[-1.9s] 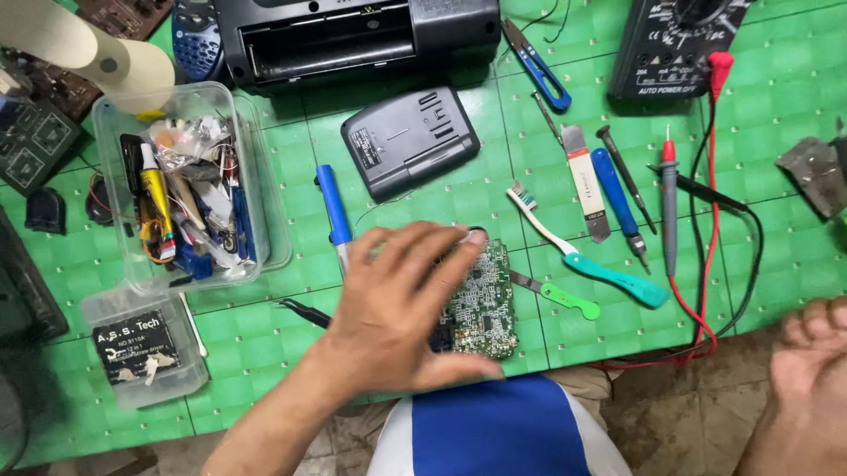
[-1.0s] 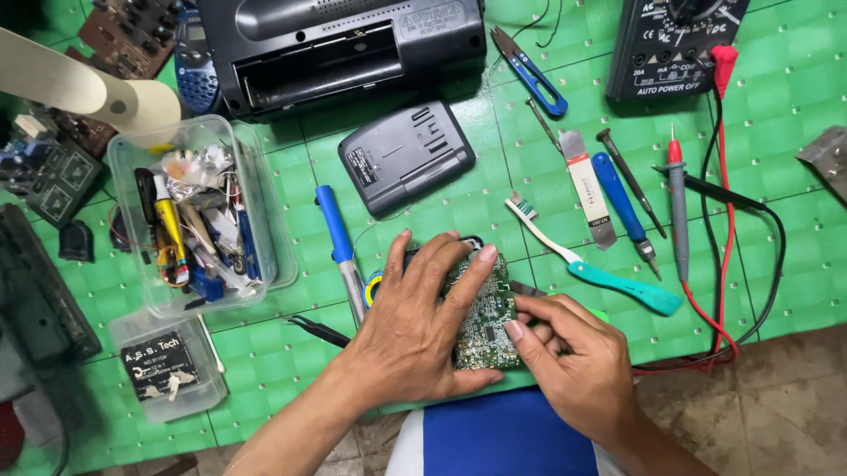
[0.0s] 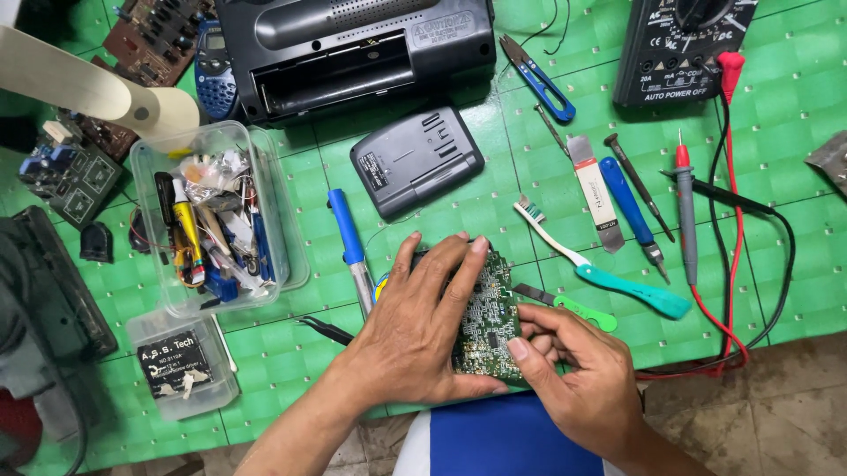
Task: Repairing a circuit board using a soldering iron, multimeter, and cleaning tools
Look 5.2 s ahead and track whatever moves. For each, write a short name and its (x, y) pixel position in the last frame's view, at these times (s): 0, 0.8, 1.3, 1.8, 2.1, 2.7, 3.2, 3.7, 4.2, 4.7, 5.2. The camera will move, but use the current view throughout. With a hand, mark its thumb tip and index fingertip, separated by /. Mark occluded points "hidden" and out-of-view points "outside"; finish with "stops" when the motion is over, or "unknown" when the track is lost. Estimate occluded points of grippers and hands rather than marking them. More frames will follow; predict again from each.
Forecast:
red and grey multimeter probe: (686, 213) (686, 213) (686, 213) (686, 213) (751, 198) outside (643, 436) (660, 305) (654, 333) (615, 305) (608, 310)
black multimeter probe: (728, 197) (728, 197) (728, 197) (723, 192) (713, 190) (791, 244) (562, 393) (438, 286) (451, 265) (446, 264) (456, 265)
left hand: (510, 390)/(481, 246) (510, 395)/(479, 243) (514, 382)/(488, 251) (523, 397)/(496, 247) (519, 375)/(482, 243) (526, 405)/(500, 400) (561, 446)/(546, 418) (469, 271)/(469, 253) (486, 267)/(489, 255) stops
right hand: (517, 342)/(521, 312) (516, 346)/(519, 312) (583, 325)/(576, 301) (686, 220)/(732, 202) (747, 219)/(759, 214) (785, 283)/(817, 272) (569, 434)/(578, 423) (650, 309)/(671, 251) (622, 298)/(607, 275) (583, 279)/(579, 267) (573, 280)/(566, 271)

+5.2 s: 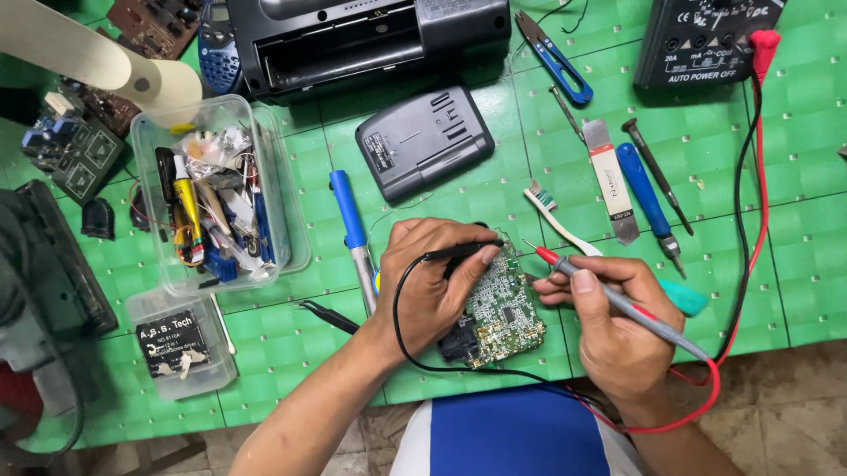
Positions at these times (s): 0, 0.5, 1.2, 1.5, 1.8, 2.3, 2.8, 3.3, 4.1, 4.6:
red and grey multimeter probe: (619, 301) (614, 301) (611, 298) (609, 298) (609, 298) (609, 297) (607, 291) (578, 265) stops
black multimeter probe: (461, 250) (464, 253) (469, 258) (470, 257) (470, 257) (470, 258) (453, 257) (467, 284) (476, 288) (479, 299)
teal and white toothbrush: (592, 251) (592, 251) (592, 251) (592, 251) (592, 251) (592, 251) (592, 251) (615, 267) (636, 258) (634, 254)
right hand: (582, 271)/(576, 262) (576, 273)/(569, 265) (569, 271)/(564, 262) (567, 272)/(561, 264) (566, 272)/(560, 263) (567, 272)/(561, 261) (565, 265)/(551, 246) (519, 283)/(533, 243) (528, 263)/(525, 239) (523, 265)/(522, 248)

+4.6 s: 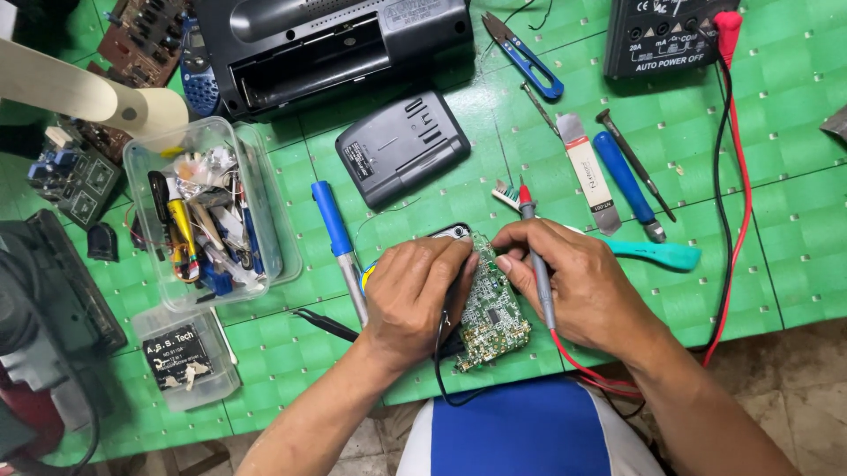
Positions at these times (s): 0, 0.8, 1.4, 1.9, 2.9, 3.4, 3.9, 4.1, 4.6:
red and grey multimeter probe: (539, 258) (538, 259) (538, 260) (538, 261) (606, 305) (600, 313) (589, 314) stops
black multimeter probe: (449, 299) (453, 297) (456, 296) (460, 298) (445, 282) stops
left hand: (475, 257)/(467, 245) (476, 253)/(468, 240) (476, 253)/(468, 240) (479, 252)/(470, 241) (480, 266)/(478, 260) stops
right hand: (501, 262)/(499, 245) (500, 263)/(501, 248) (500, 264)/(502, 250) (500, 264)/(503, 253) (569, 282)/(574, 268) (556, 290)/(562, 282) (545, 291)/(551, 284) stops

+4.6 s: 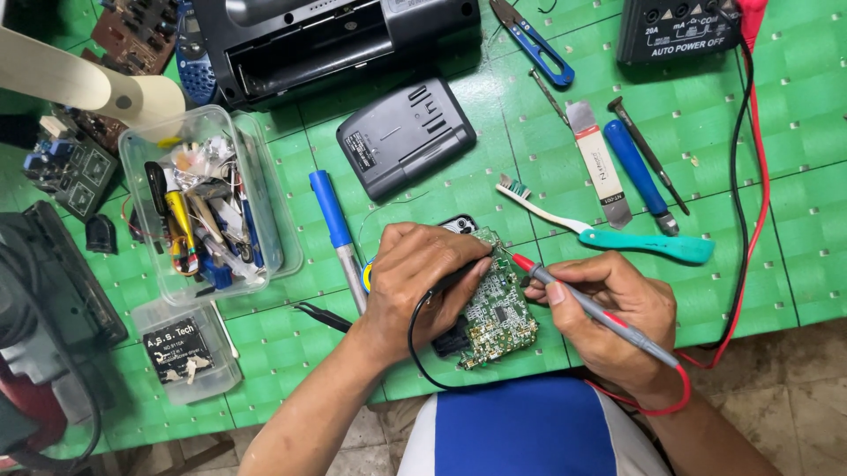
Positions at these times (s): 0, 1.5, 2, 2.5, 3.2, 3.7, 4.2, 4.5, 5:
green circuit board in black casing: (490, 300) (491, 301) (484, 299) (465, 298) (465, 298) (465, 298) (465, 298) (456, 294) (456, 289)
red and grey multimeter probe: (593, 309) (593, 308) (627, 322) (772, 297) (819, 166) (713, 177) (724, 189) stops
black multimeter probe: (454, 278) (455, 279) (439, 345) (721, 291) (754, 174) (687, 171) stops
left hand: (491, 258)/(487, 255) (491, 259)/(488, 258) (480, 272)/(481, 260) (739, 367)/(763, 294) outside/(827, 457) (434, 408)/(397, 377) (416, 349)/(401, 338) (420, 329)/(405, 323) (422, 322)/(412, 310)
right hand: (549, 286)/(553, 279) (549, 286)/(553, 277) (591, 312)/(604, 292) (767, 379)/(772, 315) (777, 213)/(772, 175) (724, 196)/(732, 168) (561, 334)/(553, 300) (530, 338)/(530, 315) (526, 340)/(529, 313)

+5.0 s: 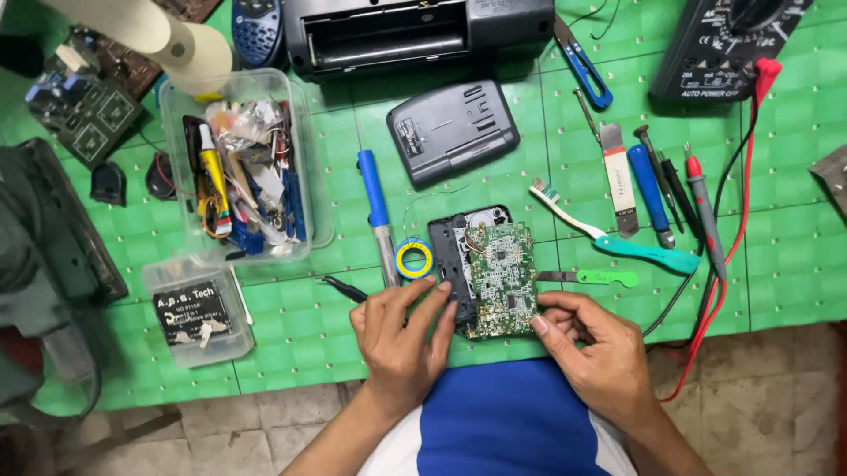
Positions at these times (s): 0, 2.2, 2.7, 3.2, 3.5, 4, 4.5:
green circuit board in black casing: (484, 274) (505, 252) (500, 247) (490, 253) stops
green-handled soldering iron: hidden hidden hidden (770, 326) (668, 339) (644, 350) (640, 351)
yellow and blue solder spool: (414, 259) (421, 217) (408, 215) stops
left hand: (453, 301)/(447, 288) (486, 305)/(495, 250) (490, 302)/(484, 263) (506, 302)/(491, 291) (506, 300)/(490, 289) (506, 294)/(492, 287) (504, 302)/(491, 306)

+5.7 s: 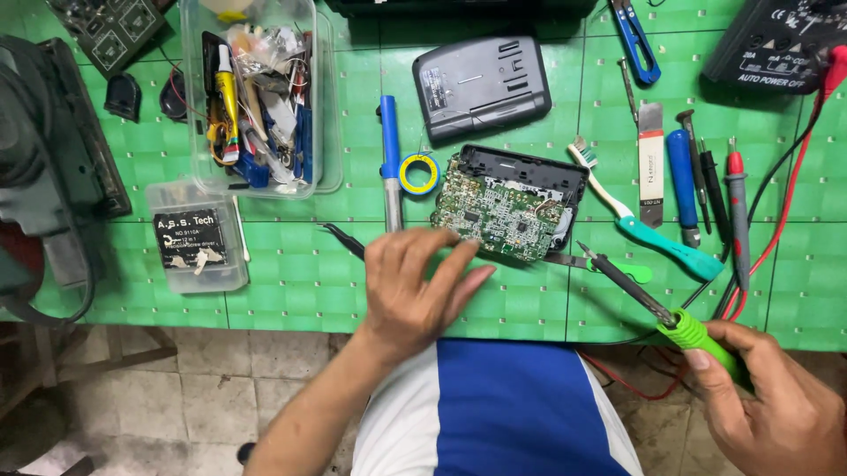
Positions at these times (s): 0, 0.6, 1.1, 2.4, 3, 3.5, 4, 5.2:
green-handled soldering iron: (678, 327) (692, 308) (694, 313) (672, 327) (660, 330) (650, 335) (642, 335) (623, 342)
blue and silver desoldering pump: (390, 182) (390, 182) (373, 159) (337, 227) (366, 263) (340, 276) (392, 193) (424, 163)
left hand: (494, 265)/(474, 245) (346, 237)/(333, 230) (375, 175)/(357, 129) (326, 224)/(318, 174) (390, 272)/(379, 235) (341, 300)/(339, 260) (405, 213)/(417, 180) (433, 176)/(445, 156)
right hand: (703, 345)/(715, 325) (706, 337)/(719, 312) (711, 337)/(728, 316) (697, 347)/(702, 331) (686, 350)/(691, 333) (682, 353)/(684, 344) (675, 356)/(686, 346) (652, 360)/(658, 350)

